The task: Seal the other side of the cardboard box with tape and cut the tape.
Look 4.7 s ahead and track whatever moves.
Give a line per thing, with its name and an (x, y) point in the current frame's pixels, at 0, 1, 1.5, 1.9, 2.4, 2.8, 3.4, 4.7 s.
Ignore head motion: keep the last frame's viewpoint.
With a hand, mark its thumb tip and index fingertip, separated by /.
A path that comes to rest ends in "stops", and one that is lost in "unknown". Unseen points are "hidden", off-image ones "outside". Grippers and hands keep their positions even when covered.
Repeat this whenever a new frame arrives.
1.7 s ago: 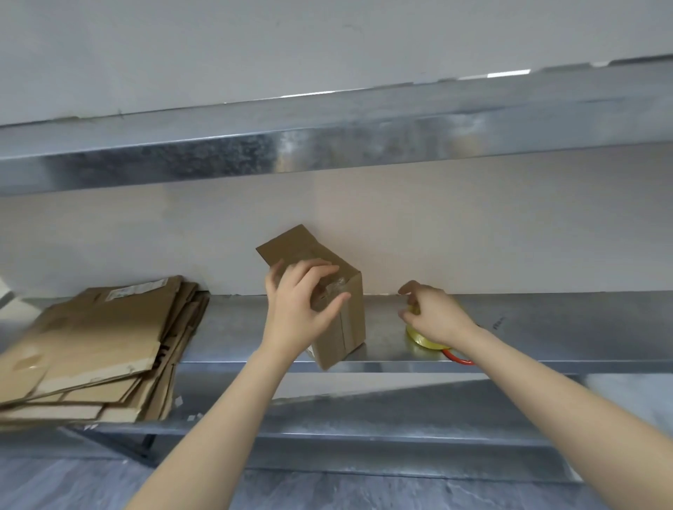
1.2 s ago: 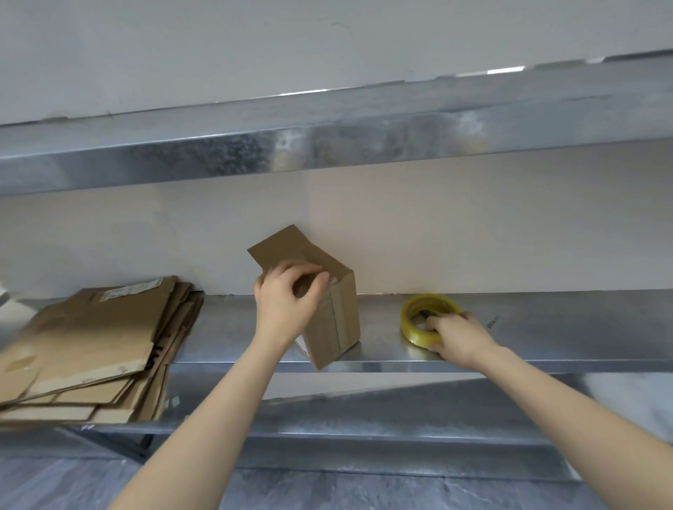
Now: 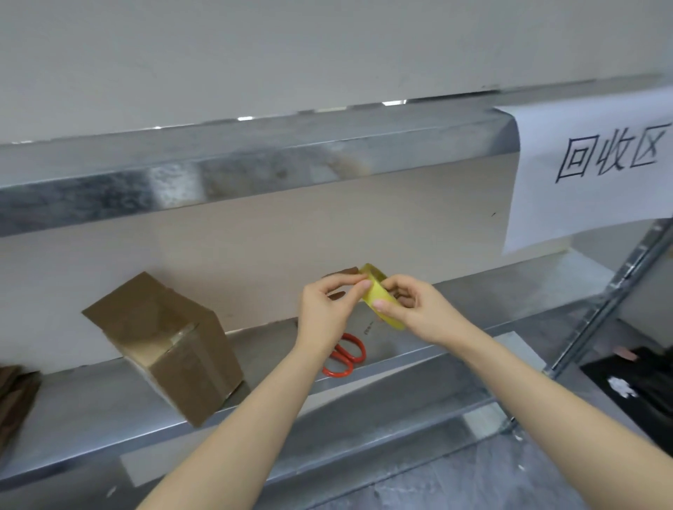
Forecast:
yellow tape roll: (383, 298) (370, 321) (335, 313) (271, 287) (239, 287) (221, 290) (222, 300) (223, 303)
left hand: (368, 283)/(369, 277) (312, 275)/(313, 278) (238, 269)/(235, 272) (157, 300)/(160, 305) (118, 346)/(124, 352) (114, 372)/(122, 376) (117, 376)/(123, 379) (127, 368)/(128, 363)
right hand: (372, 303)/(373, 297) (347, 308)/(377, 319) (324, 296)/(357, 306) (249, 283)/(277, 279) (212, 301)/(241, 278) (198, 313)/(224, 282) (197, 316)/(176, 288) (202, 316)/(177, 299)

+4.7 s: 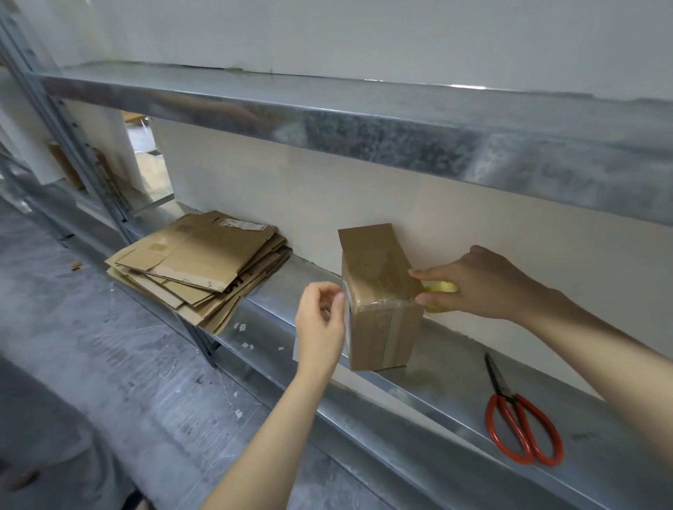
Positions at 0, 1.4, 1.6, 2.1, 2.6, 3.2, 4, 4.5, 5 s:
small cardboard box with square white label: (380, 300) (388, 298) (391, 298) (390, 297) (390, 299) (391, 308) (385, 312) (377, 310) (377, 310)
yellow tape roll: (440, 293) (442, 296) (444, 296) (457, 306) (451, 299) (465, 298) (454, 294) (446, 293) (454, 289)
left hand: (341, 293)/(345, 291) (405, 298)/(413, 293) (422, 296)/(408, 298) (419, 294)/(407, 296) (424, 293)/(423, 289) (445, 290)/(447, 283) (449, 300)/(445, 278) (449, 281)/(453, 292) (440, 299)/(459, 295)
right hand: (416, 293)/(403, 263) (419, 295)/(409, 264) (419, 298)/(411, 265) (432, 310)/(460, 299) (432, 310)/(455, 294) (449, 311)/(467, 280) (441, 311)/(458, 275) (433, 320)/(440, 276) (483, 336)/(492, 301)

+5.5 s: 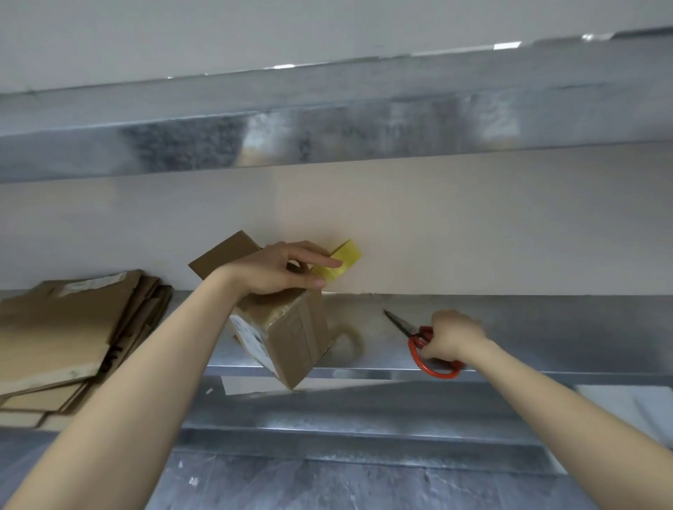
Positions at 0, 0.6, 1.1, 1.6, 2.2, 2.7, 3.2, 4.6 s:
yellow tape roll: (336, 262) (334, 263) (336, 262) (335, 257) (335, 256) (330, 255) (335, 260) (379, 318)
red-handled scissors: (426, 345) (393, 322) (375, 312) (371, 313) (377, 306) (403, 318) (417, 329) (417, 329)
left hand: (326, 283)/(344, 266) (324, 293)/(344, 261) (327, 291)/(345, 260) (328, 288)/(347, 259) (327, 287)/(346, 257) (325, 289)/(346, 253) (331, 289)/(352, 255) (318, 290)/(307, 274)
right hand: (421, 345)/(438, 342) (366, 313)/(369, 317) (350, 300)/(350, 307) (346, 293)/(348, 319) (353, 286)/(388, 329) (387, 319)/(402, 309) (375, 272)/(368, 247) (324, 259)/(326, 268)

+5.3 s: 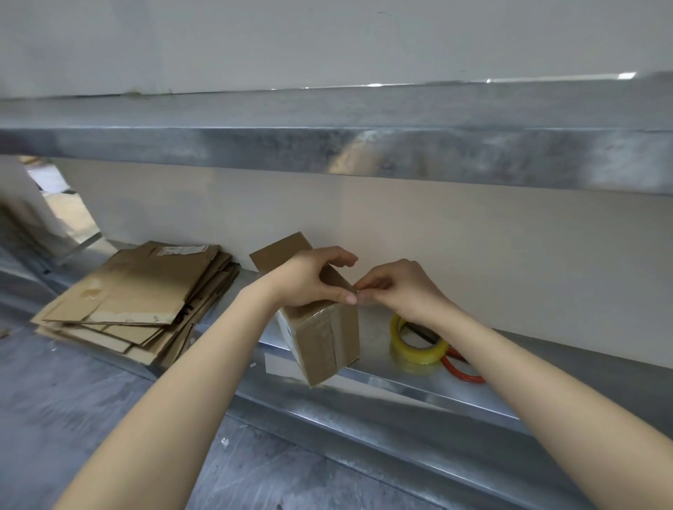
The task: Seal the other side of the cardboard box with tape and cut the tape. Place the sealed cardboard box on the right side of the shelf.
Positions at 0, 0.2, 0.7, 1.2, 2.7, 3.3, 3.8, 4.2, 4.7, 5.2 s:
small cardboard box with square white label: (313, 318) (313, 319) (316, 317) (315, 310) (325, 304) (370, 279) (437, 293) (565, 358) outside outside
left hand: (356, 299)/(357, 259) (354, 300)/(355, 259) (352, 299)/(347, 280) (340, 303)/(328, 276) (262, 281)/(267, 311) (301, 274)/(264, 256) (380, 322)/(360, 271) (593, 463)/(534, 358) outside outside
right hand: (356, 294)/(353, 291) (356, 293)/(353, 294) (358, 292)/(356, 295) (347, 293)/(341, 288) (259, 310)/(291, 274) (357, 321)/(382, 259) (449, 361)/(510, 320) outside outside outside

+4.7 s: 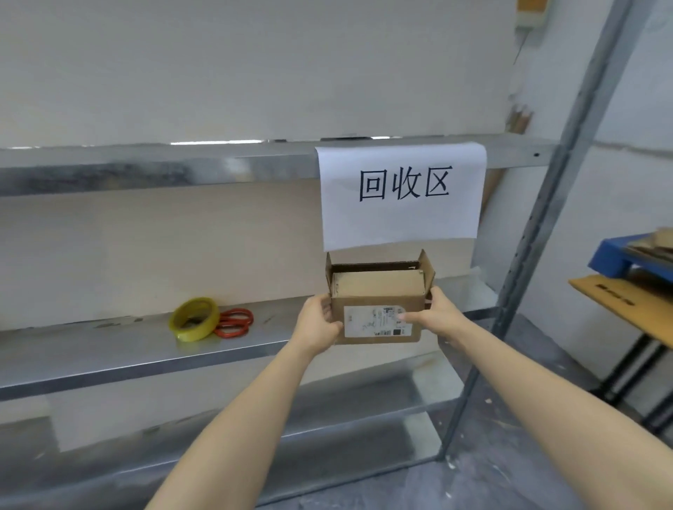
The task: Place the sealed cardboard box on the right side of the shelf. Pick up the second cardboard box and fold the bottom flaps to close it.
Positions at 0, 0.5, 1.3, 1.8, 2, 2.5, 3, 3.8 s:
small cardboard box with square white label: (379, 303) (411, 296) (395, 281) (403, 281) (403, 281) (403, 281) hidden hidden
left hand: (339, 328)/(330, 297) (424, 329)/(396, 294) (427, 304)/(407, 288) (405, 307)/(374, 272) (357, 312)/(344, 284) (167, 323)/(158, 304) outside outside
right hand: (397, 321)/(414, 293) (459, 305)/(465, 284) (453, 291)/(457, 259) (451, 308)/(455, 291) (407, 320)/(406, 290) (245, 307)/(256, 280) (71, 287)/(86, 268) outside

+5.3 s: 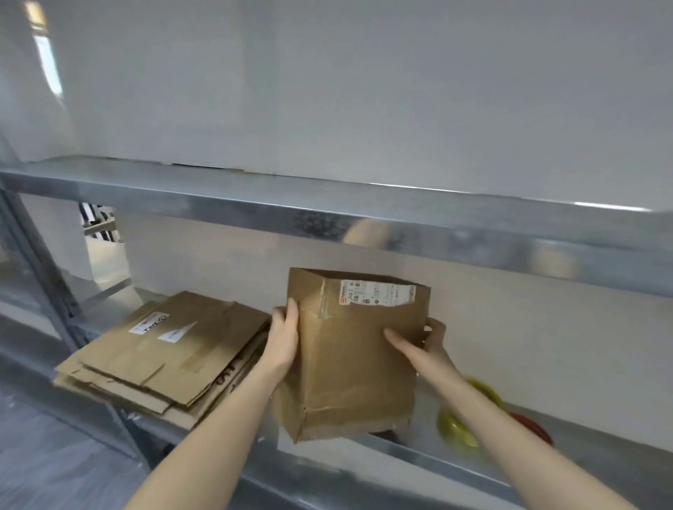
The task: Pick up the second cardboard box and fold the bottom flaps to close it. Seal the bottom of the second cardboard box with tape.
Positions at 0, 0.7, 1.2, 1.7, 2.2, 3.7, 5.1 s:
yellow tape roll: (470, 413) (470, 413) (470, 413) (470, 413) (470, 413) (470, 413) (482, 389)
larger cardboard box with narrow white label: (355, 355) (397, 350) (397, 352) (391, 353) (380, 348) (377, 364) (380, 372)
left hand: (293, 294)/(289, 302) (340, 306)/(345, 305) (350, 307)/(362, 303) (345, 304)/(362, 308) (328, 324)/(349, 325) (349, 343)/(345, 325) (342, 342)/(355, 340)
right hand: (385, 331)/(415, 318) (417, 364)/(446, 333) (422, 354)/(440, 326) (417, 357)/(425, 334) (408, 345)/(413, 321) (409, 355)/(425, 347) (480, 385)/(482, 401)

